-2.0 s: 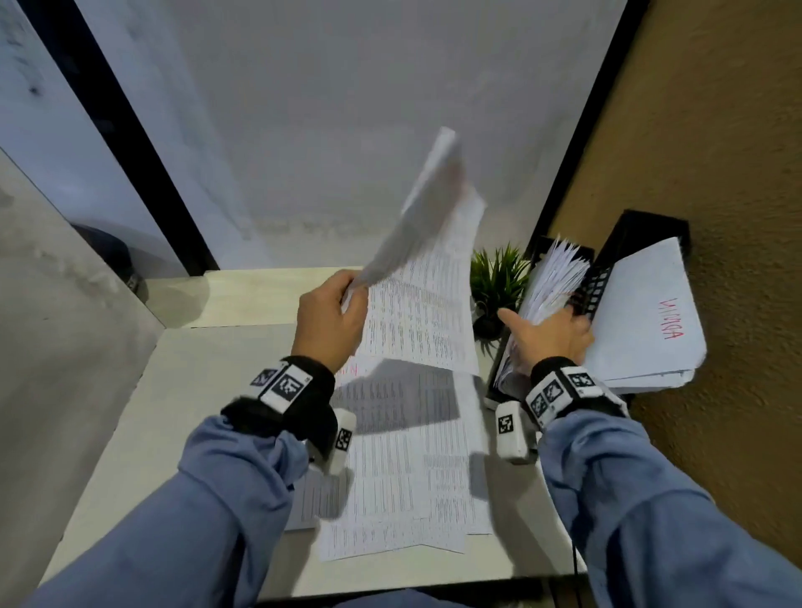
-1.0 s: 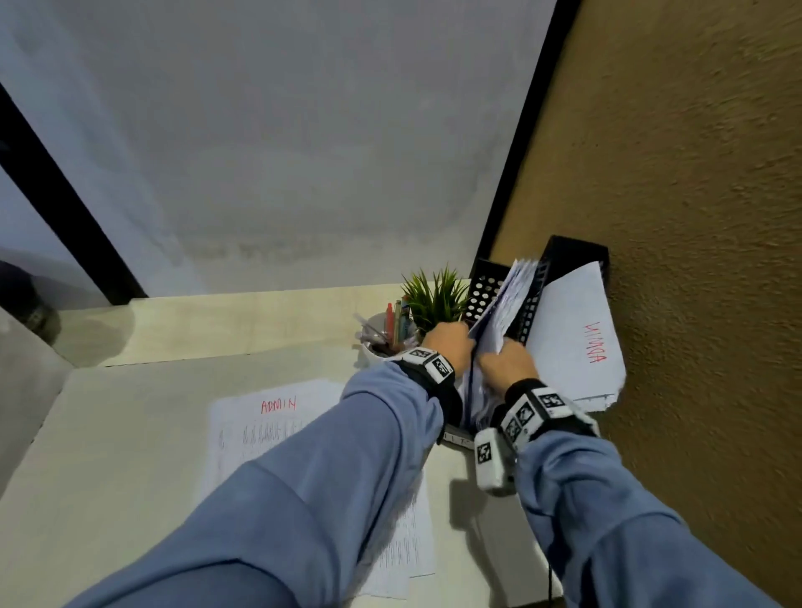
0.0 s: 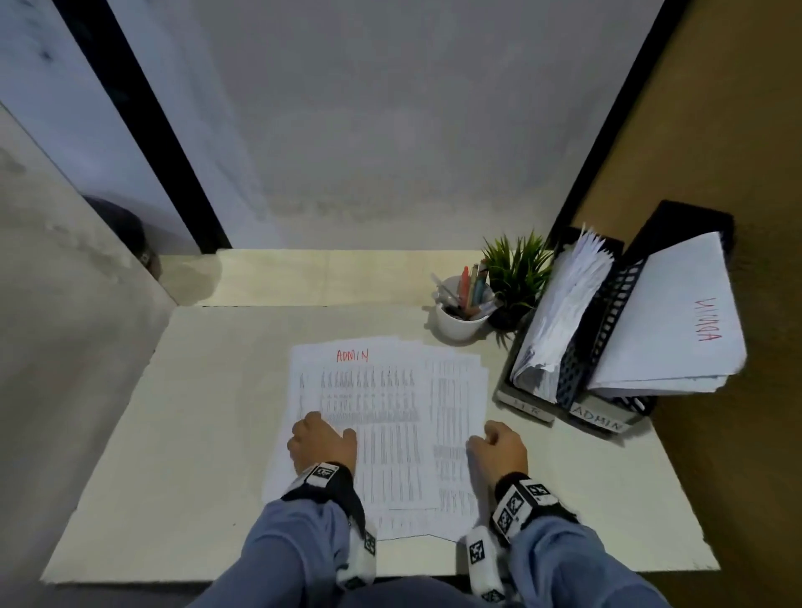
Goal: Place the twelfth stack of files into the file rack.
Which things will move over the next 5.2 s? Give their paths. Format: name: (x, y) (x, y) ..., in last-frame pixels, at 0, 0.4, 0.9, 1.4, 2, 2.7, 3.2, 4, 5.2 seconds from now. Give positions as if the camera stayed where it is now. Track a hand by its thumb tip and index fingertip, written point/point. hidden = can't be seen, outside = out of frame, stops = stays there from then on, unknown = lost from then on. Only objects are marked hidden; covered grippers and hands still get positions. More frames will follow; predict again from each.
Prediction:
stack of sheets marked ADMIN: (373, 424) (354, 436) (390, 448) (405, 473) (411, 451) (409, 473) (399, 475) (393, 365) (766, 283)
left hand: (347, 433)/(319, 422) (317, 445)/(293, 428) (323, 447)/(341, 437) (336, 425)/(337, 427) (350, 433)/(356, 427) (318, 433)/(311, 423) (337, 435)/(340, 430) (365, 366)/(361, 361) (530, 301)/(507, 330)
right hand: (475, 440)/(481, 435) (477, 452)/(475, 422) (452, 432)/(462, 410) (482, 433)/(484, 431) (483, 444)/(482, 435) (474, 444)/(476, 428) (471, 458)/(463, 442) (454, 363)/(453, 360) (691, 314)/(744, 301)

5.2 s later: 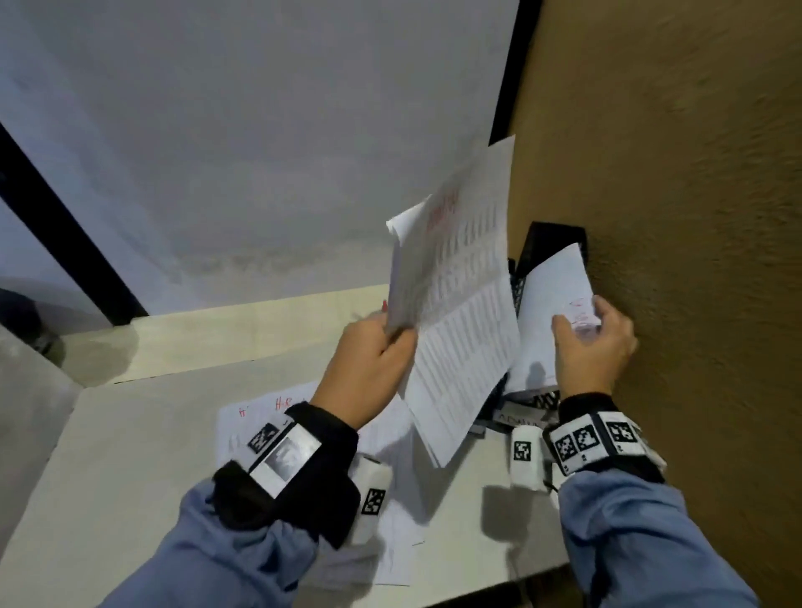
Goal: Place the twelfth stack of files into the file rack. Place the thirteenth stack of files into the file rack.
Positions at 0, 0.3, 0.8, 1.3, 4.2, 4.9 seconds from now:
stack of sheets marked ADMIN: (454, 307) (559, 260) (585, 281) (548, 312) (557, 327) (557, 327)
stack of sheets marked HR: (257, 420) (257, 420) (257, 420) (257, 420) (356, 485) (367, 481)
left hand: (411, 328)/(391, 358) (513, 294)/(525, 286) (529, 337)/(534, 315) (541, 378)/(525, 355) (268, 509)/(286, 492) (276, 489)/(258, 491)
right hand: (558, 316)/(596, 298) (566, 357)/(579, 351) (590, 309)/(585, 302) (570, 329)/(583, 301) (406, 467)/(405, 461) (409, 491)/(405, 476)

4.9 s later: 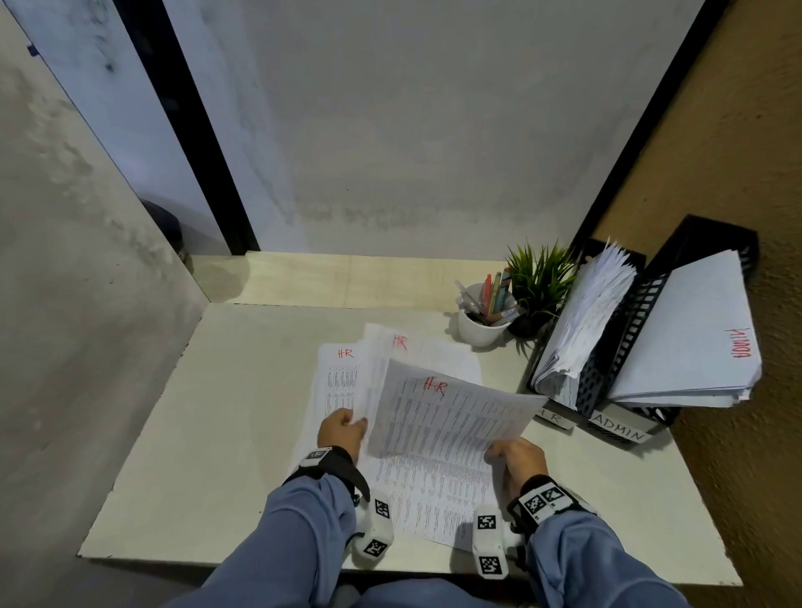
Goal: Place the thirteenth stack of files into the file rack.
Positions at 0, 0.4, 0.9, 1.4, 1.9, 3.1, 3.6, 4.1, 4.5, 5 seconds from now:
stack of sheets marked HR: (439, 445) (434, 440) (426, 447) (425, 445) (424, 455) (425, 376) (494, 277) (578, 272) (627, 271) (627, 263)
left hand: (363, 428)/(351, 426) (349, 441)/(363, 427) (333, 429)/(320, 422) (326, 435)/(326, 431) (336, 443)/(347, 435) (380, 390)/(378, 387) (436, 271)/(428, 292) (541, 247)/(542, 257) (609, 260)/(604, 267) (606, 242)/(604, 245)
right hand: (489, 464)/(489, 450) (490, 455)/(490, 439) (483, 469)/(483, 450) (480, 470)/(479, 450) (487, 461)/(487, 450) (467, 387)/(464, 377) (560, 307)/(612, 325) (607, 327)/(611, 328) (639, 303)/(638, 301) (658, 299)/(645, 293)

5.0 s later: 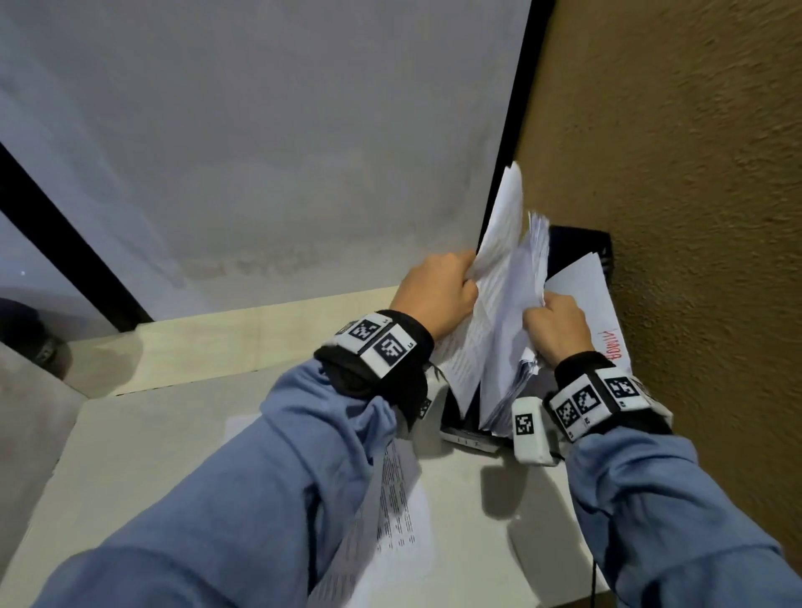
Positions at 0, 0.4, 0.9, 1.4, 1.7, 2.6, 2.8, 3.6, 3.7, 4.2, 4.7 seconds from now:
stack of sheets marked HR: (489, 295) (489, 327) (468, 330) stops
stack of sheets marked ADMIN: (382, 514) (382, 514) (382, 514) (382, 514) (275, 539) (290, 594) (284, 596) (327, 552) (327, 552) (345, 543) (343, 527)
left hand: (466, 277)/(463, 281) (472, 340)/(466, 324) (418, 334)/(421, 335) (262, 507)/(212, 509) (291, 530)/(256, 518) (258, 536)/(229, 517) (256, 538)/(245, 525) (296, 549)/(309, 536) (294, 545)/(311, 533) (322, 493)/(321, 508) (341, 475)/(345, 472)
right hand: (532, 318)/(521, 313) (489, 342)/(505, 317) (483, 332)/(480, 342) (405, 482)/(410, 493) (381, 498)/(385, 487) (400, 524)/(391, 507) (401, 524)/(392, 506) (424, 487)/(425, 471) (425, 489)/(425, 472) (439, 504)/(434, 480) (437, 494)/(436, 482)

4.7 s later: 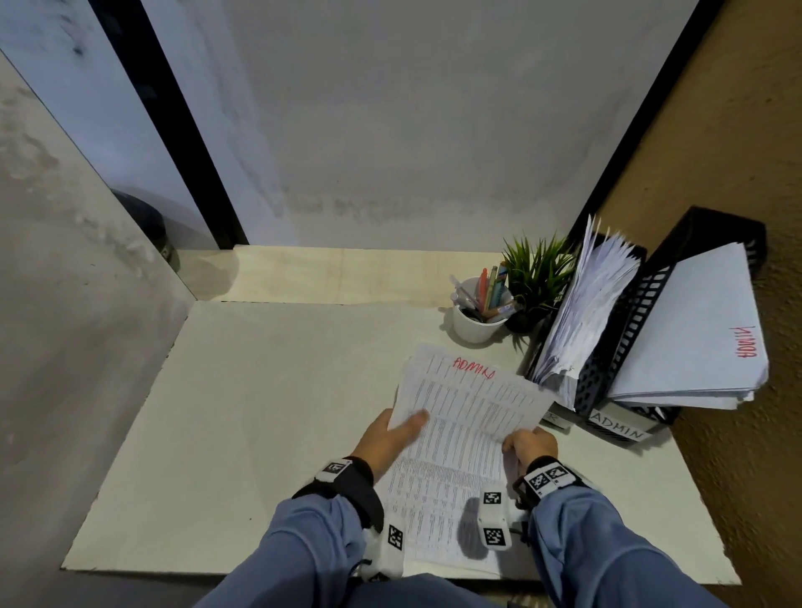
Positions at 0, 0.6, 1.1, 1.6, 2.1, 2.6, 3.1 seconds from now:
stack of sheets marked ADMIN: (457, 445) (436, 336) (420, 356) (496, 322) outside outside (708, 317)
left hand: (426, 410)/(424, 410) (392, 344)/(382, 326) (385, 361)/(371, 344) (439, 328)/(428, 348) (694, 280)/(729, 226) (673, 344)/(713, 292) (656, 386)/(652, 358)
right hand: (506, 452)/(509, 440) (470, 359)/(474, 345) (457, 366)/(455, 362) (548, 337)/(546, 318) (707, 359)/(719, 358) (760, 300)/(753, 317) (755, 319)/(769, 304)

